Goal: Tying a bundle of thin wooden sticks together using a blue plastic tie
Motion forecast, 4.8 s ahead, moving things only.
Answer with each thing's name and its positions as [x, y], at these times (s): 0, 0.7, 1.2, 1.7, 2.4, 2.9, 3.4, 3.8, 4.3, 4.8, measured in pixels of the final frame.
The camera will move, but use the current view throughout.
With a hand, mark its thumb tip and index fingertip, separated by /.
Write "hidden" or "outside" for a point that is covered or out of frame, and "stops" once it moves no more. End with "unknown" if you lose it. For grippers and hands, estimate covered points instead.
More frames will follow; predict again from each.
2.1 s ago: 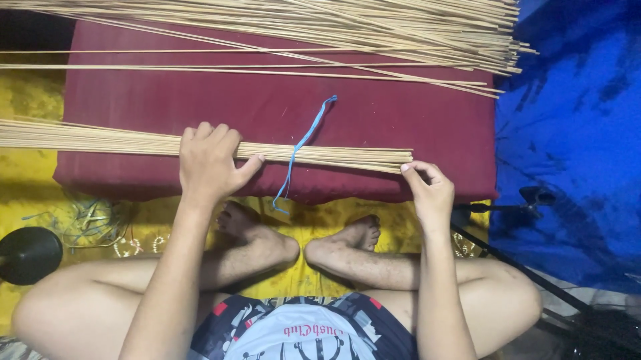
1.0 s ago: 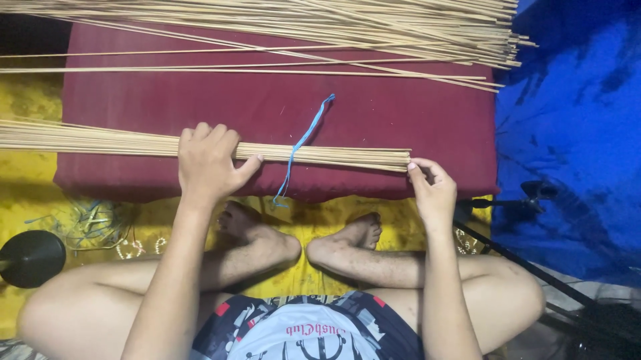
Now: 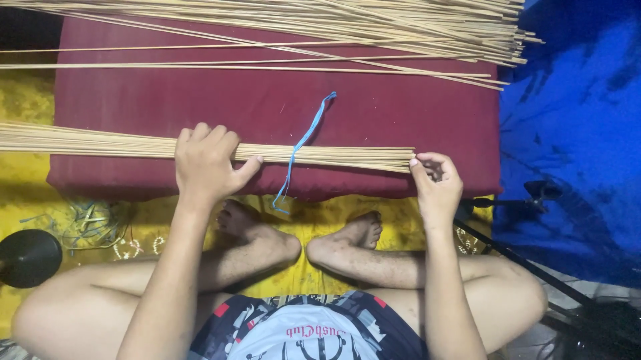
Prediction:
right hand: [414, 160]/[420, 155] [413, 168]/[416, 164] [404, 173]/[408, 170] [402, 170]/[406, 166] [411, 167]/[414, 166] [413, 167]/[417, 165] [404, 174]/[408, 173] [403, 174]/[405, 170] [405, 167]/[407, 166] [404, 165]/[422, 150]

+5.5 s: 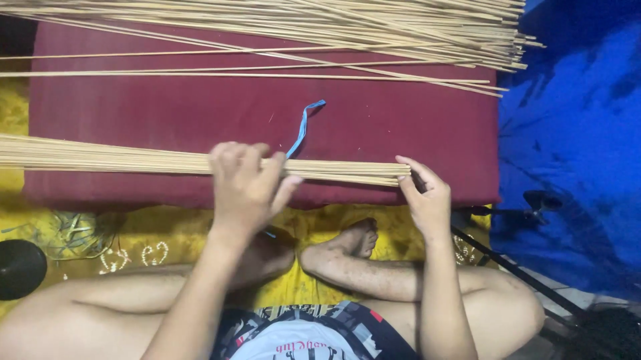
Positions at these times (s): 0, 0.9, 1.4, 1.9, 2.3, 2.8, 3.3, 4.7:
bundle of thin wooden sticks: [207, 164] [197, 165] [197, 166] [190, 165] [190, 165] [184, 165] [182, 167] [189, 170]
blue plastic tie: [290, 154] [290, 154] [290, 154] [290, 154] [290, 154] [290, 154] [290, 154] [275, 167]
left hand: [299, 178]/[282, 157] [354, 192]/[355, 181] [353, 192]/[351, 185] [354, 193]/[351, 187] [354, 195]/[350, 188] [355, 195]/[349, 190] [258, 189]/[247, 147] [287, 182]/[265, 176]
right hand: [401, 176]/[399, 156] [395, 176]/[393, 157] [401, 176]/[396, 175] [391, 185]/[393, 179] [394, 183]/[397, 181] [368, 196]/[378, 156] [364, 190]/[371, 163] [407, 196]/[422, 130]

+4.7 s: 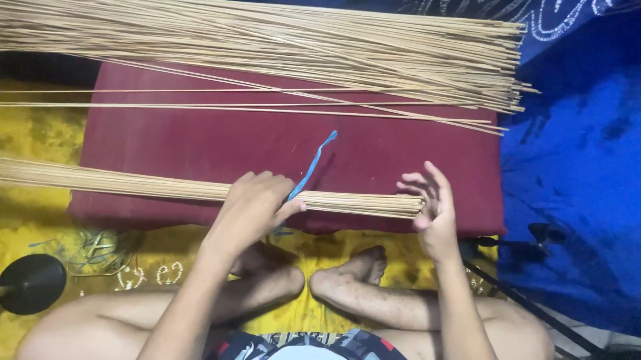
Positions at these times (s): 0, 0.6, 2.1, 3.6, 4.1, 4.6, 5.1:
bundle of thin wooden sticks: [220, 192] [230, 196] [220, 194] [218, 196] [216, 196] [205, 197] [199, 195]
blue plastic tie: [295, 192] [306, 200] [302, 213] [303, 221] [294, 207] stops
left hand: [307, 206]/[287, 200] [316, 214]/[293, 202] [294, 209]/[293, 199] [306, 175]/[306, 188] [277, 219]/[277, 194] [278, 213]/[277, 195] [279, 210]/[277, 192]
right hand: [419, 222]/[431, 163] [472, 170]/[413, 150] [382, 205]/[377, 191] [377, 206]/[378, 204] [377, 206]/[379, 204] [378, 210]/[379, 200] [312, 233]/[304, 230]

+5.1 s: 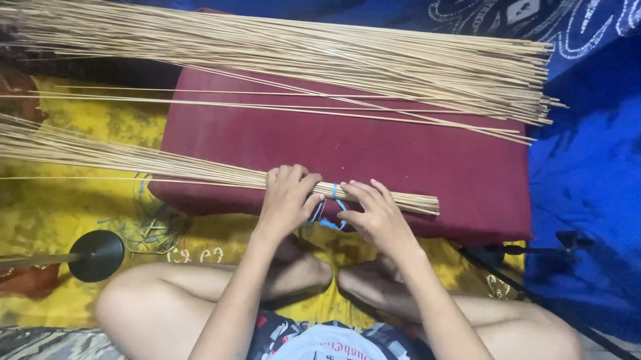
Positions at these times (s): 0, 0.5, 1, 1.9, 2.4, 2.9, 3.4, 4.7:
blue plastic tie: [335, 194] [341, 187] [342, 177] [337, 180] [339, 182] [338, 180] [338, 181] [333, 178]
left hand: [321, 198]/[320, 182] [330, 216]/[314, 201] [321, 230]/[318, 232] [339, 192]/[332, 205] [325, 202]/[319, 203] [325, 209]/[327, 202] [321, 213]/[326, 208] [324, 194]/[326, 193]
right hand: [350, 220]/[343, 216] [348, 176]/[345, 180] [351, 152]/[345, 159] [329, 145]/[322, 154] [333, 142]/[325, 149] [337, 139]/[327, 145] [336, 137]/[326, 142] [328, 142]/[319, 146]

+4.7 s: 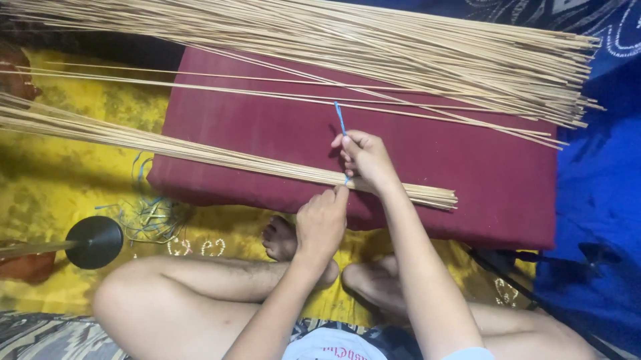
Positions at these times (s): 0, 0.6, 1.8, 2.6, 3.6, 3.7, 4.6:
bundle of thin wooden sticks: [257, 165] [262, 165] [270, 173] [264, 170] [270, 172] stops
blue plastic tie: [347, 178] [346, 177] [365, 180] [356, 182] [355, 182] [356, 182] [362, 171]
left hand: [336, 196]/[338, 195] [331, 197]/[335, 194] [351, 195]/[355, 175] [344, 171]/[347, 170] [348, 163]/[347, 168] [349, 162]/[349, 167] [358, 177]/[344, 176]
right hand: [342, 138]/[333, 142] [334, 136]/[324, 141] [420, 201]/[419, 183] [360, 202]/[357, 200] [347, 211]/[334, 214] [348, 212]/[335, 217] [367, 151]/[353, 151]

